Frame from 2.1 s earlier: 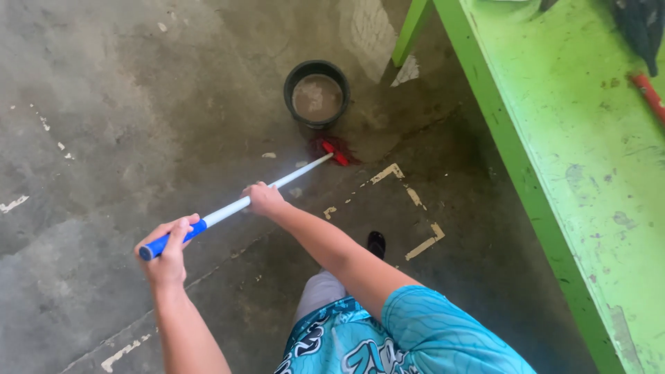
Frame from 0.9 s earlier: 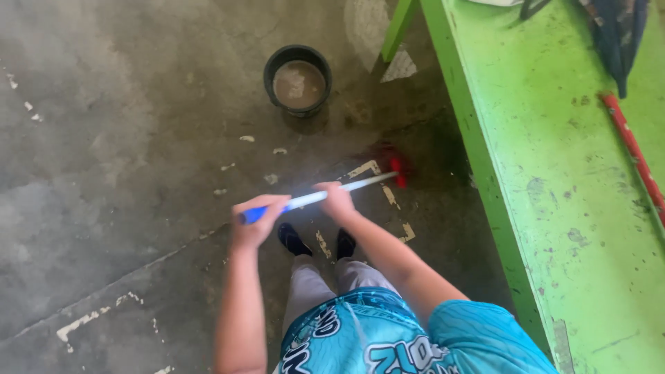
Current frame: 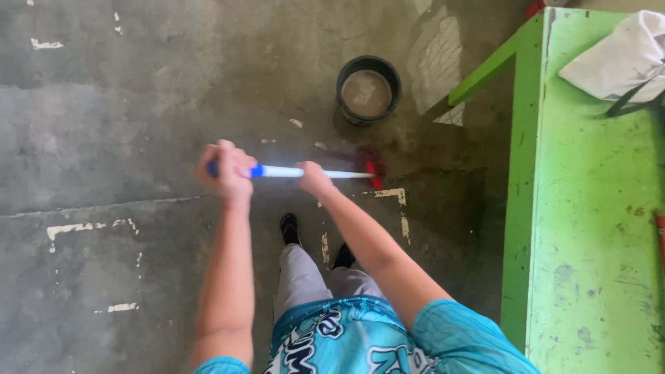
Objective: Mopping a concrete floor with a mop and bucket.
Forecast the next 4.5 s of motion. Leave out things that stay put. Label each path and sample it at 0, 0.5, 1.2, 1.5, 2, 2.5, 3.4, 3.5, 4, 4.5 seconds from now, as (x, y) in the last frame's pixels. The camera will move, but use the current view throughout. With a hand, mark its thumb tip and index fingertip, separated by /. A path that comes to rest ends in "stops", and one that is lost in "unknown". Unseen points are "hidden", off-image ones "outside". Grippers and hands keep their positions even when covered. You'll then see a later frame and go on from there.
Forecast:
red-headed string mop with white and blue handle: (326, 175) (291, 166) (263, 144) (261, 146) (194, 96) (188, 122) (240, 123) (234, 126) (277, 163) (202, 154)
left hand: (224, 142)/(228, 162) (172, 171)/(181, 191) (147, 106)/(152, 129) (136, 136)/(144, 142) (71, 80)/(63, 81) (25, 115)/(35, 130) (177, 98)/(159, 100) (168, 109)/(152, 107) (206, 168)/(203, 174) (89, 160)/(89, 166)
right hand: (297, 182)/(294, 173) (276, 183)/(271, 174) (255, 149)/(253, 141) (257, 161)/(252, 153) (203, 119)/(192, 112) (191, 147)/(178, 139) (227, 119)/(229, 113) (225, 120)/(225, 110) (265, 168)/(263, 162) (182, 170)/(177, 154)

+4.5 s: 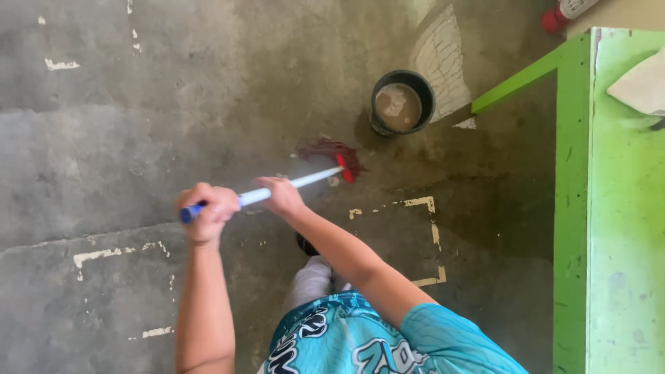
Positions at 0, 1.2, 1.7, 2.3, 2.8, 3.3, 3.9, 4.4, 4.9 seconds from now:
red-headed string mop with white and blue handle: (295, 184) (343, 180) (202, 186) (239, 155) (93, 142) (133, 123) outside (23, 89) (8, 101)
left hand: (217, 204)/(214, 209) (281, 193)/(280, 196) (87, 222)/(87, 228) (152, 167)/(155, 173) outside (24, 150)/(21, 154) outside outside outside
right hand: (261, 197)/(257, 182) (316, 183)/(312, 178) (194, 199)/(187, 198) (243, 167)/(240, 160) (107, 166)/(98, 166) (150, 148)/(143, 146) (34, 135)/(15, 135) (46, 119)/(39, 114) (45, 134)/(32, 135)

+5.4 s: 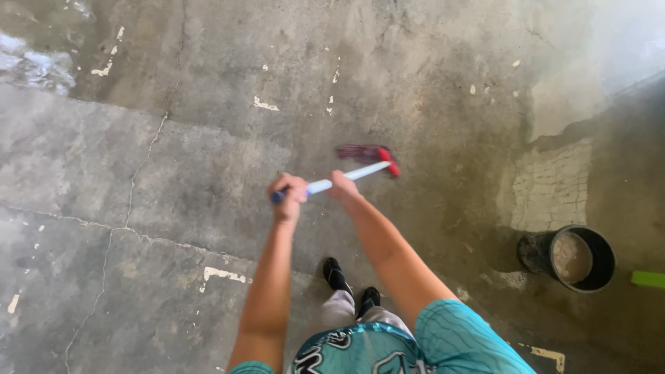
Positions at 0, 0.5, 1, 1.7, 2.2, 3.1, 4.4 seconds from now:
red-headed string mop with white and blue handle: (351, 176) (332, 195) (332, 213) (355, 211) (395, 239) (336, 252) (308, 218)
left hand: (297, 186)/(298, 190) (266, 220)/(268, 218) (279, 223)/(270, 228) (318, 200)/(305, 210) (399, 237)/(390, 241) (276, 282)/(273, 290) (239, 216)/(241, 219)
right hand: (327, 188)/(325, 184) (310, 210)/(297, 205) (298, 216)/(296, 200) (314, 202)/(313, 197) (381, 229)/(382, 219) (304, 256)/(295, 247) (292, 220)/(289, 207)

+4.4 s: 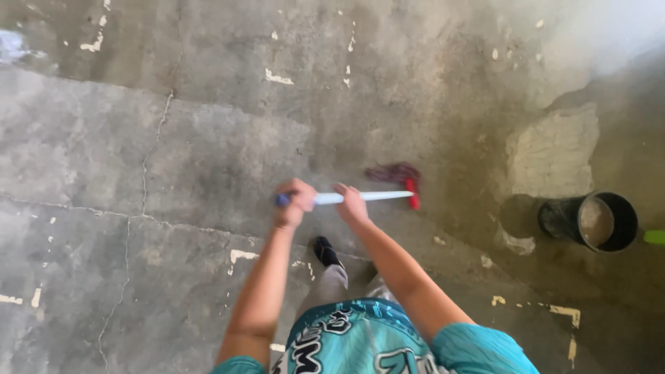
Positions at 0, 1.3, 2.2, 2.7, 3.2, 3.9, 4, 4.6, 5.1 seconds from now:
red-headed string mop with white and blue handle: (364, 196) (342, 162) (289, 130) (116, 105) (274, 109) (144, 85) (163, 94) (242, 122) (48, 96)
left hand: (304, 198)/(305, 201) (279, 165)/(281, 168) (215, 130)/(214, 134) outside (209, 116)/(212, 118) (53, 99)/(51, 106) (63, 90)/(65, 91) (152, 106)/(153, 111) outside
right hand: (338, 198)/(334, 185) (330, 172)/(322, 167) (281, 147)/(275, 141) (116, 133)/(107, 130) (271, 129)/(266, 121) (142, 119)/(140, 115) (159, 118)/(160, 116) (243, 136)/(235, 131) (49, 124)/(50, 119)

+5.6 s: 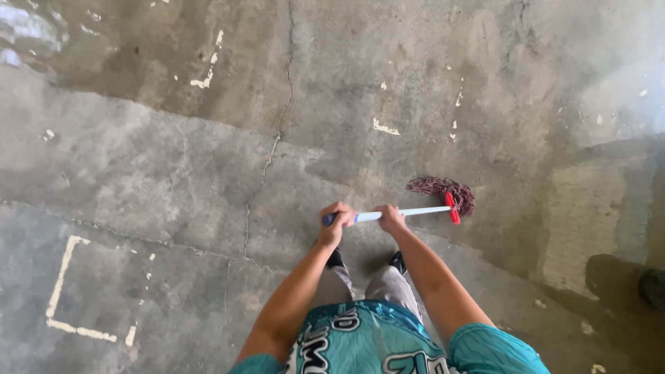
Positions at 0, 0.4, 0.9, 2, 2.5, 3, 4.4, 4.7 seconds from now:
red-headed string mop with white and blue handle: (403, 213) (299, 206) (451, 260) (392, 235) (188, 187) (311, 196) (256, 190) (159, 164)
left hand: (347, 212)/(348, 218) (233, 227)/(231, 245) (404, 269)/(405, 272) (320, 225)/(321, 243) (47, 216)/(61, 242) (231, 186)/(231, 201) (149, 160)/(153, 172) (3, 157)/(6, 190)
right hand: (379, 217)/(372, 212) (271, 219)/(263, 207) (426, 258)/(418, 250) (375, 227)/(371, 220) (187, 198)/(176, 193) (306, 201)/(300, 196) (245, 195)/(237, 189) (157, 185)/(147, 171)

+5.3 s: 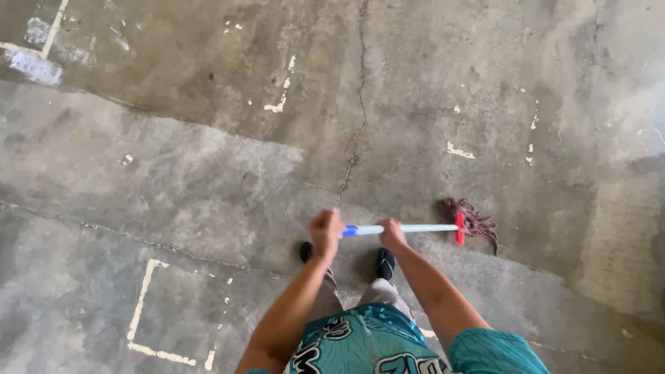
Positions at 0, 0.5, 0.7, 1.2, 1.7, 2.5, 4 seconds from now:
red-headed string mop with white and blue handle: (404, 229) (240, 179) (271, 184) (337, 218) (315, 222) (295, 236) (272, 202)
left hand: (334, 210)/(336, 224) (145, 208)/(149, 236) (159, 167)/(159, 192) (243, 200)/(244, 212) (198, 222)/(202, 233) (180, 273)/(186, 302) (171, 167)/(177, 181)
right hand: (383, 230)/(373, 224) (225, 197)/(214, 192) (256, 191)/(247, 186) (322, 221)/(314, 216) (292, 228)/(284, 214) (272, 241)/(260, 231) (264, 204)/(269, 188)

